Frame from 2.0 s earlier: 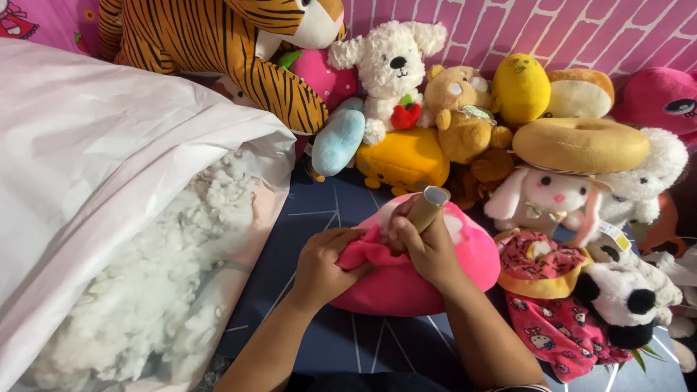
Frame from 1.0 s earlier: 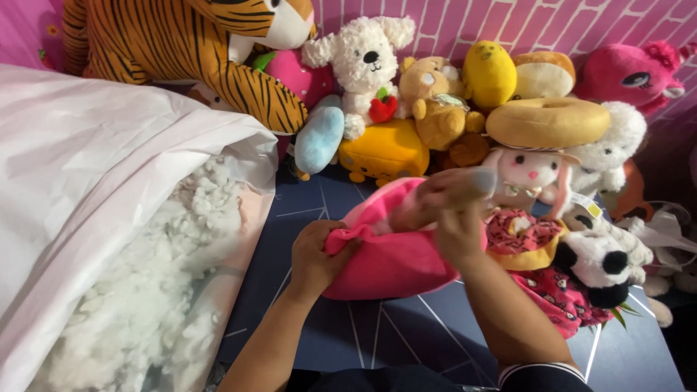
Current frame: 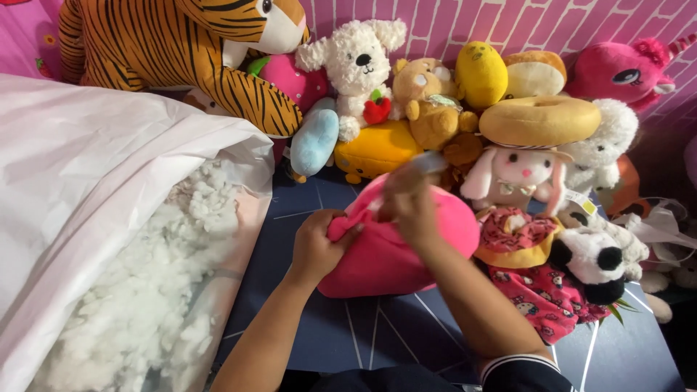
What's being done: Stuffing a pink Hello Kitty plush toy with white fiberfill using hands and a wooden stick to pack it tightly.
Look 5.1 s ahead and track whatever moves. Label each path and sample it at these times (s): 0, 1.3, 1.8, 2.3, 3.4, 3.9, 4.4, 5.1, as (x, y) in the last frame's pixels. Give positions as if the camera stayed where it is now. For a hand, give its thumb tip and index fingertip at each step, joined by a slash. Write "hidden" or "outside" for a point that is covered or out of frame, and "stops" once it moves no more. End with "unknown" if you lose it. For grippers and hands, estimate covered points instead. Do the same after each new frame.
pink Hello Kitty plush: (392, 242) (384, 239) (384, 238) (391, 240) (404, 250) (399, 250) stops
brown stuffing stick: (407, 183) (442, 174) (446, 185) (468, 182) (419, 189) (409, 186) (427, 181) (457, 201)
left hand: (361, 227)/(347, 220) (356, 224)/(345, 227) (353, 226)/(342, 232) (353, 231)/(341, 235) (358, 239)/(349, 244) (362, 237)/(346, 243) stops
right hand: (392, 179)/(394, 186) (442, 149)/(437, 151) (449, 153)/(439, 167) (458, 168)/(475, 155) (392, 192)/(395, 191) (395, 198)/(401, 191) (398, 182)/(420, 179) (454, 179)/(454, 189)

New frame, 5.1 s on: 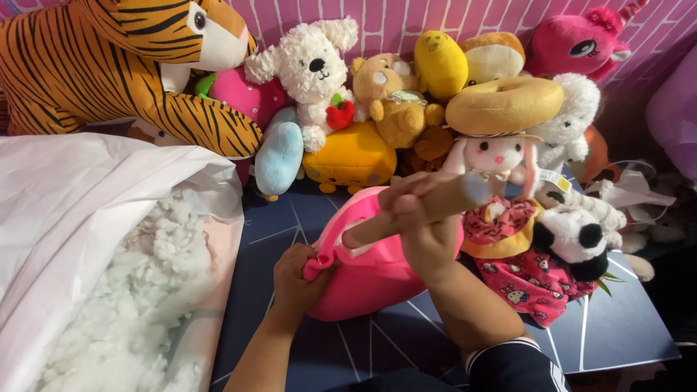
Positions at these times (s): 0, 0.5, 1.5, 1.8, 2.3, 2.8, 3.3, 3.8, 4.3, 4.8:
brown stuffing stick: (414, 213) (436, 209) (409, 202) (456, 204) (473, 202) (443, 221) (429, 216) (429, 205) (422, 197) (388, 232)
right hand: (407, 191)/(410, 200) (426, 188)/(439, 188) (391, 201)/(398, 194) (439, 181)/(429, 180) (470, 181)/(486, 179) (438, 207)/(454, 206) (411, 200)/(406, 196) (405, 195)/(411, 200) (397, 188)/(406, 213) (353, 235)/(364, 231)

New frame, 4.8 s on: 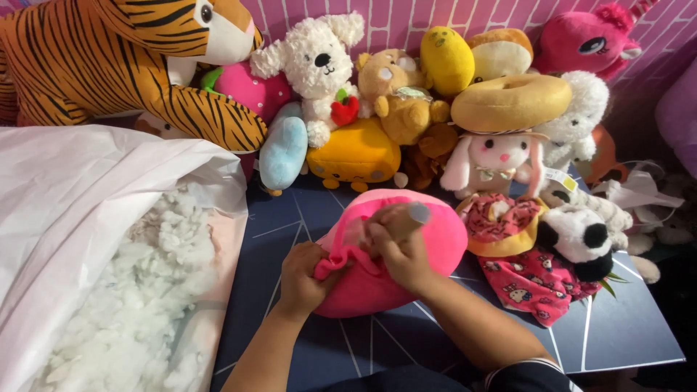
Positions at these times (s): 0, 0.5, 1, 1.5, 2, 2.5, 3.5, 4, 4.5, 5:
brown stuffing stick: (399, 226) (409, 203) (415, 190) (408, 218) (406, 214) (410, 203) (410, 221) (410, 205) (427, 193) (455, 191)
right hand: (363, 228)/(375, 224) (382, 207)/(387, 204) (389, 192)/(399, 186) (386, 217)/(395, 210) (377, 216)/(378, 221) (383, 207)/(393, 204) (382, 225)/(392, 217) (385, 212)/(386, 209) (400, 194)/(406, 192) (426, 183)/(434, 202)

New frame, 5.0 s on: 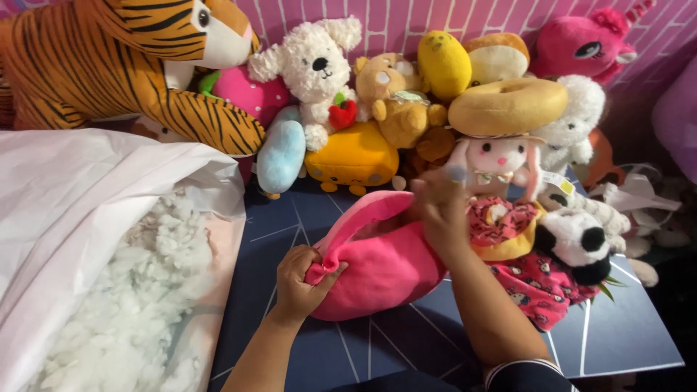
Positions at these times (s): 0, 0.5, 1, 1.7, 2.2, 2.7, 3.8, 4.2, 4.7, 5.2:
pink Hello Kitty plush: (379, 259) (382, 261) (383, 259) (377, 259) (381, 260) (383, 262) (376, 256) (363, 260) (358, 263) (359, 266)
brown stuffing stick: (439, 189) (418, 236) (427, 229) (441, 228) (421, 260) (411, 213) (439, 233) (538, 228) (381, 267) (401, 219)
left hand: (344, 260)/(321, 273) (343, 264)/(321, 272) (342, 262)/(322, 274) (348, 273)/(323, 278) (346, 276)/(326, 277) (346, 275)/(325, 278) (333, 266)/(309, 280) (368, 327)/(370, 321) (360, 332)/(360, 339) (366, 334)/(362, 343)
right hand: (410, 182)/(418, 201) (400, 229)/(414, 224) (401, 225)/(390, 241) (429, 223)/(427, 214) (385, 267)/(410, 253) (392, 218)/(389, 212) (416, 238)/(420, 214) (563, 219)/(573, 179) (352, 268)/(340, 237) (377, 215)/(382, 194)

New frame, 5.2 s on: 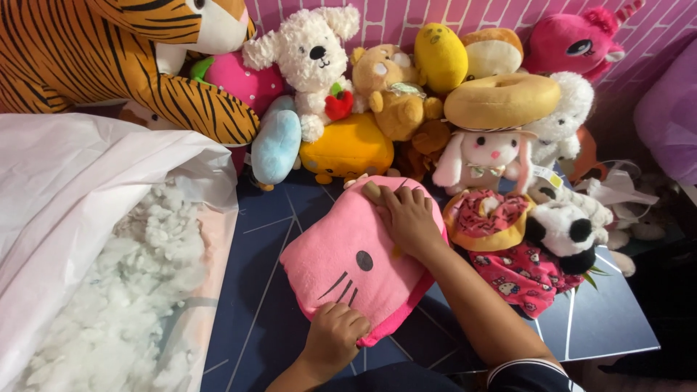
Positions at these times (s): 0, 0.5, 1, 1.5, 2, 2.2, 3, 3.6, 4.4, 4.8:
pink Hello Kitty plush: (359, 257) (359, 257) (367, 256) (364, 259) (360, 262) (362, 260) (364, 259) (362, 258) (330, 258) (336, 257)
brown stuffing stick: (401, 211) (414, 202) (446, 193) (382, 238) (402, 202) (409, 196) (381, 232) (407, 197) (437, 216) (381, 249)
left hand: (364, 324)/(361, 332) (363, 323)/(362, 332) (364, 324)/(360, 333) (362, 327)/(360, 334) (364, 325)/(361, 332) (362, 323)/(361, 332) (360, 324)/(359, 332) (360, 319)/(359, 328) (236, 304)/(251, 294) (342, 255)/(317, 218)
right hand: (378, 207)/(382, 186) (394, 194)/(398, 177) (428, 176)/(434, 155) (351, 237)/(344, 209) (383, 198)/(384, 179) (392, 191)/(393, 172) (351, 233)/(344, 207) (389, 192)/(388, 173) (414, 214)/(409, 191) (350, 250)/(344, 218)

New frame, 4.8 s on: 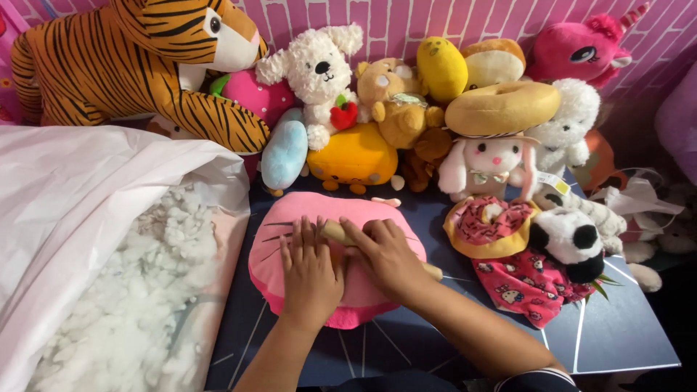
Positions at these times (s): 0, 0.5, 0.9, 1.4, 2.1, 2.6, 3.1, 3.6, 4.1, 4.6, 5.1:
brown stuffing stick: (379, 250) (381, 233) (395, 204) (353, 233) (328, 231) (320, 221) (346, 203) (367, 251) (388, 221) (374, 259) (377, 241)
left hand: (344, 258)/(320, 222) (354, 277)/(324, 243) (354, 280)/(324, 246) (354, 286)/(325, 264) (336, 297)/(310, 269) (333, 300)/(312, 280) (335, 303)/(312, 283) (323, 304)/(319, 290) (325, 304)/(319, 288) (327, 305)/(320, 284) (322, 303)/(317, 292)
right hand: (350, 251)/(343, 221) (354, 226)/(352, 205) (378, 198)/(377, 179) (326, 236)/(315, 214) (292, 237)/(286, 224) (292, 233)/(276, 217) (316, 202)/(306, 179) (343, 248)/(327, 226) (361, 214)/(356, 196) (350, 263)/(334, 237) (347, 236)/(341, 218)

